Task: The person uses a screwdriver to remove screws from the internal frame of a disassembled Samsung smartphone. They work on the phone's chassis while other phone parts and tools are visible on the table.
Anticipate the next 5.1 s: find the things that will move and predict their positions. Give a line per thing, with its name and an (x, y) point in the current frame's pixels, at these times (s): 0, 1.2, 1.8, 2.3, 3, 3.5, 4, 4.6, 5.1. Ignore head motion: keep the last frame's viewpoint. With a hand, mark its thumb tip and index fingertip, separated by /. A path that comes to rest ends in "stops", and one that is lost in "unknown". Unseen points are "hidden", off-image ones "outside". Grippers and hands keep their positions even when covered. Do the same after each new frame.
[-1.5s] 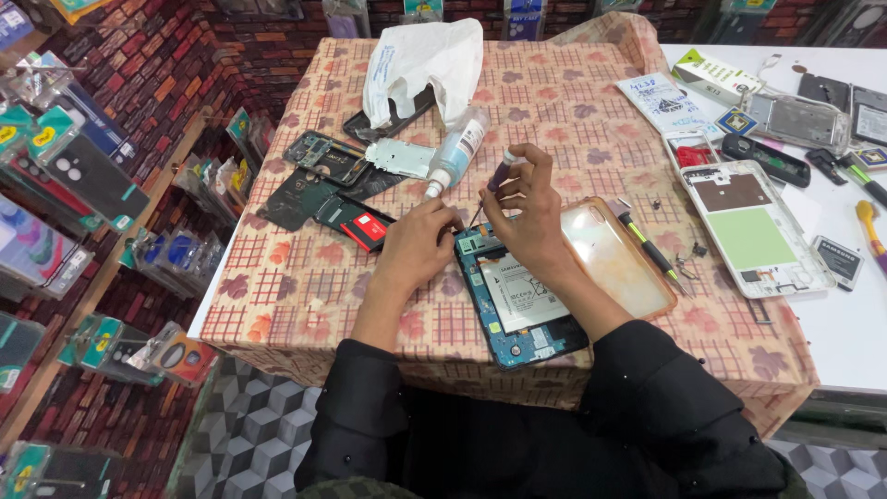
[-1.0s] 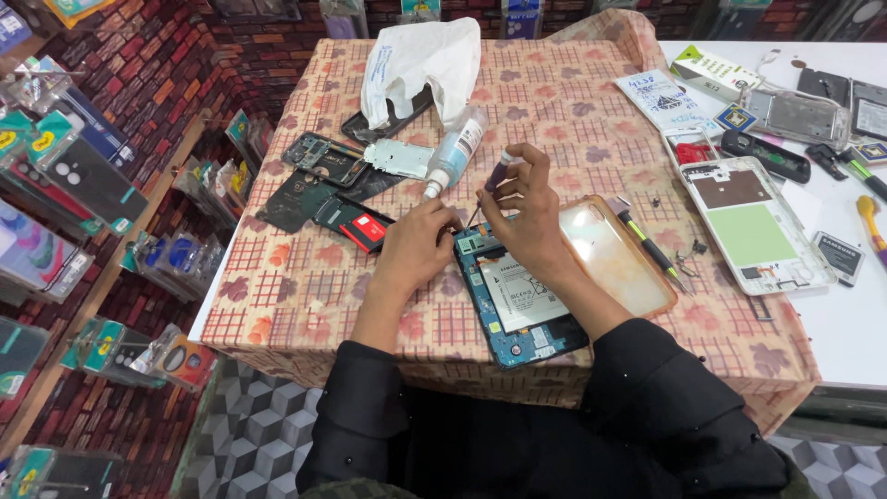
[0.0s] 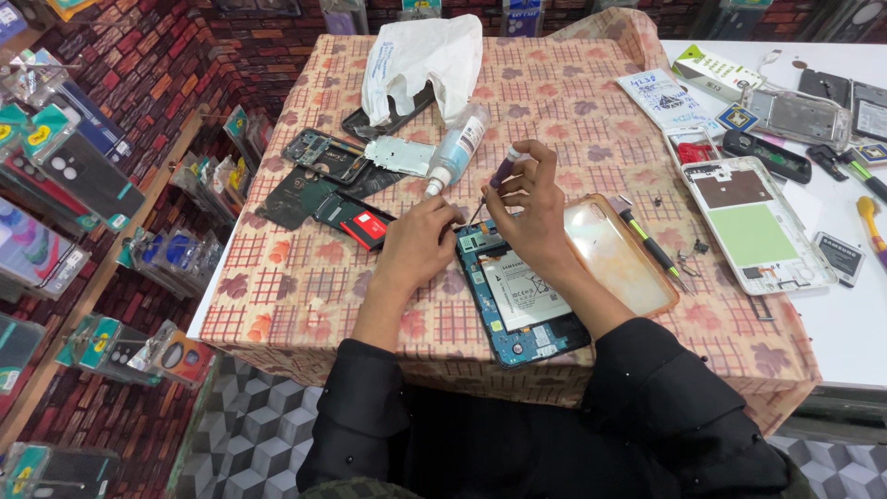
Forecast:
purple precision screwdriver with white cap: (498, 179) (497, 178) (495, 179) (496, 179) (496, 177) (496, 178) (494, 178) (476, 187) (469, 186)
right hand: (485, 187)/(518, 143) (484, 188)/(518, 144) (485, 189)/(515, 145) (485, 188)/(517, 143) (483, 186)/(517, 142) (484, 187)/(516, 142) (483, 188)/(515, 143) (468, 196)/(485, 152) (463, 200)/(479, 156)

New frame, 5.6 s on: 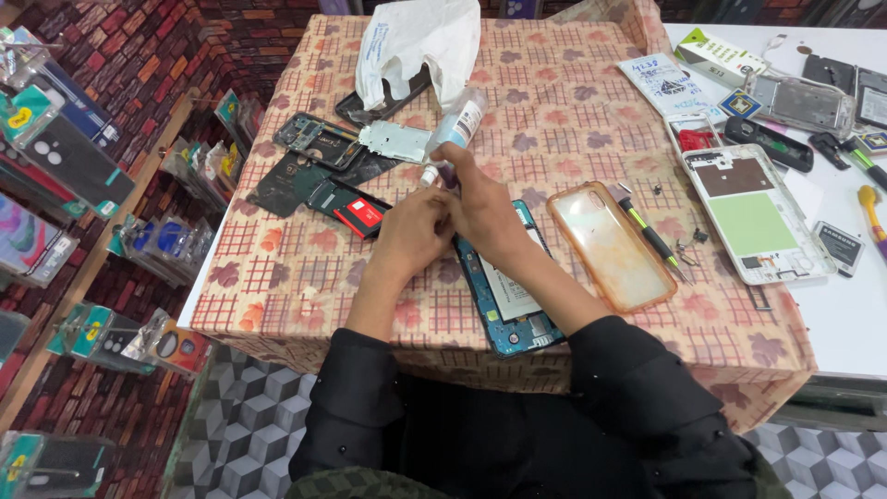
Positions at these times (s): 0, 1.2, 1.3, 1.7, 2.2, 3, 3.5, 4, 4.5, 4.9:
purple precision screwdriver with white cap: (449, 179) (470, 172) (475, 173) (460, 176) (470, 166) (460, 164) (462, 172) (653, 182) (632, 202) (629, 201)
left hand: (449, 221)/(451, 211) (449, 224)/(455, 216) (449, 222)/(456, 215) (451, 222)/(456, 215) (451, 223)/(456, 215) (448, 224)/(456, 216) (448, 225)/(454, 216) (453, 226)/(458, 221) (450, 233)/(462, 212) (477, 224)/(475, 210)
right hand: (448, 193)/(451, 148) (462, 185)/(483, 136) (464, 186)/(486, 135) (452, 189)/(463, 139) (463, 185)/(479, 129) (470, 182)/(471, 124) (458, 192)/(474, 134) (627, 190)/(701, 168) (622, 214)/(666, 179) (622, 215)/(665, 176)

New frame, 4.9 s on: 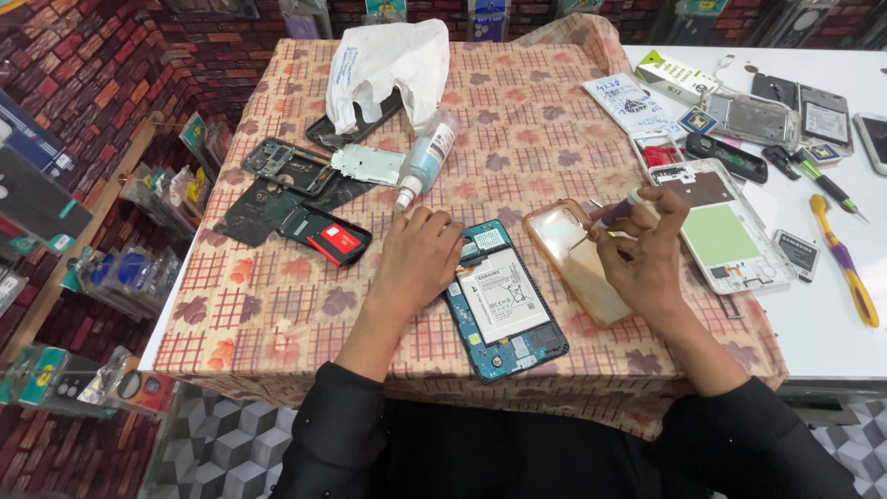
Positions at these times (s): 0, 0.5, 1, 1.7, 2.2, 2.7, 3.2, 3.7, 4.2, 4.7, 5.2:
purple precision screwdriver with white cap: (608, 219) (610, 215) (608, 214) (611, 215) (608, 216) (559, 182) (507, 194) stops
right hand: (602, 232)/(643, 195) (604, 227)/(648, 194) (601, 225)/(647, 191) (602, 229)/(645, 192) (601, 229)/(644, 194) (546, 199)/(591, 157) (500, 204)/(531, 165) (496, 202)/(527, 165) (495, 205)/(524, 167) stops

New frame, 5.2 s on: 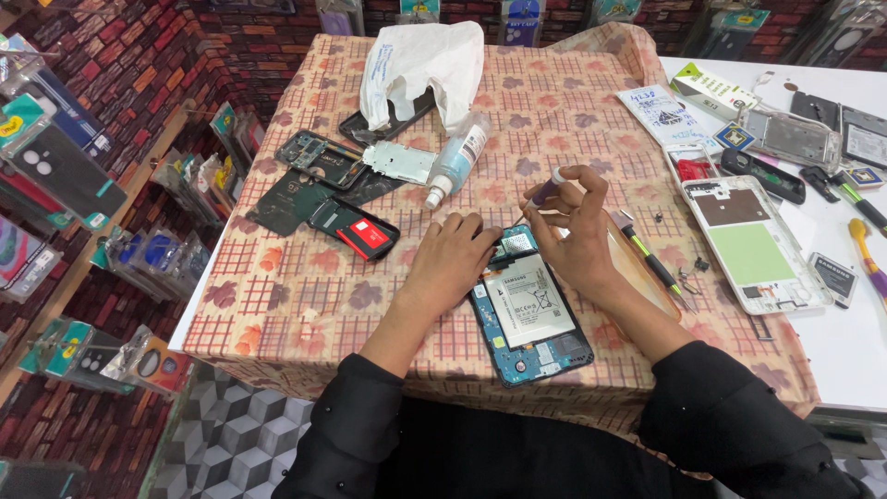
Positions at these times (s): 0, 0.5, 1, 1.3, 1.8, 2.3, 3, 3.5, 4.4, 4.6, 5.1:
purple precision screwdriver with white cap: (539, 198) (537, 198) (537, 197) (539, 198) (541, 195) (540, 195) (524, 187) (518, 193) (514, 202) (522, 198) (607, 297)
left hand: (493, 252)/(497, 232) (493, 252)/(497, 232) (489, 252)/(499, 232) (489, 252)/(499, 233) (485, 253)/(500, 234) (484, 254)/(499, 233) (487, 248)/(488, 236) (486, 251)/(489, 237) (483, 248)/(489, 235) (481, 249)/(490, 233) (523, 341)/(534, 308)
right hand: (530, 211)/(563, 174) (529, 209)/(561, 174) (529, 208)/(563, 171) (528, 207)/(563, 170) (532, 206)/(567, 168) (530, 207)/(564, 171) (518, 195)/(543, 153) (512, 205)/(533, 165) (507, 216)/(529, 175) (509, 208)/(542, 167) (585, 317)/(642, 262)

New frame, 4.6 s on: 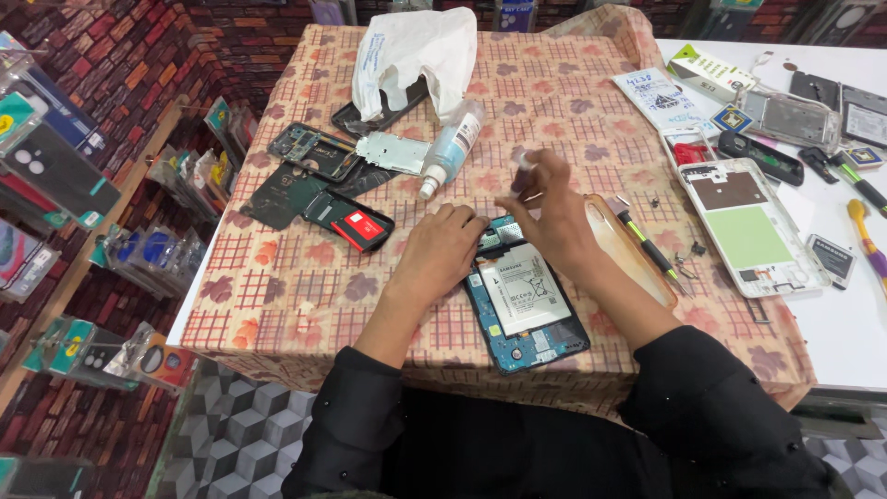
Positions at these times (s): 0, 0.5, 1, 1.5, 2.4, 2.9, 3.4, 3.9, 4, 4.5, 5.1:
purple precision screwdriver with white cap: (517, 187) (602, 285) (609, 323) (607, 321) (592, 327) (590, 320) (580, 321) (605, 315) (607, 313) (609, 329) (617, 328)
left hand: (476, 239)/(485, 223) (518, 331)/(528, 298) (544, 367)/(550, 340) (544, 365)/(547, 338) (545, 363)/(547, 337) (544, 361)/(545, 334) (545, 352)/(545, 328) (543, 352)/(543, 328) (542, 351)/(542, 328) (542, 351)/(542, 329) (506, 316)/(515, 305)
right hand: (504, 197)/(536, 156) (580, 306)/(636, 250) (598, 342)/(647, 301) (593, 341)/(643, 299) (594, 344)/(622, 306) (591, 338)/(624, 298) (573, 341)/(605, 299) (588, 332)/(645, 295) (591, 330)/(649, 293) (594, 344)/(653, 310) (599, 343)/(662, 310)

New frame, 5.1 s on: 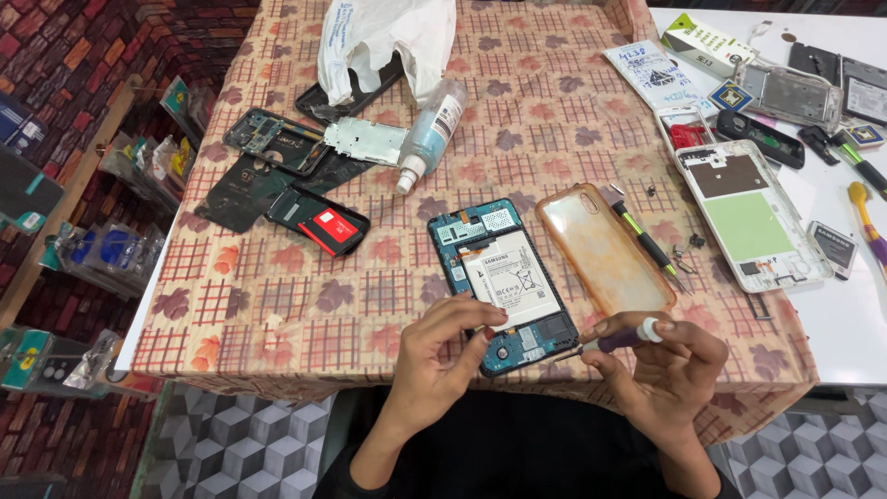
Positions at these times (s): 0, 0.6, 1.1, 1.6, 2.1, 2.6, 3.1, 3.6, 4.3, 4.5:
purple precision screwdriver with white cap: (611, 342) (622, 332) (627, 334) (626, 339) (620, 337) (669, 321) (730, 331) (626, 390) (577, 436) (571, 449)
left hand: (489, 335)/(499, 322) outside outside/(571, 488) (519, 378)/(530, 348) (519, 379)/(531, 353) (516, 372)/(521, 355) (516, 371)/(512, 358) (526, 373)/(510, 366) (514, 378)/(509, 370) (514, 378)/(511, 369)
right hand: (591, 357)/(661, 325) (601, 344)/(677, 317) (606, 342)/(684, 316) (603, 345)/(684, 320) (596, 347)/(675, 319) (646, 318)/(737, 314) (700, 320)/(751, 310) (629, 394)/(617, 379) (573, 424)/(558, 440) (565, 442)/(551, 448)

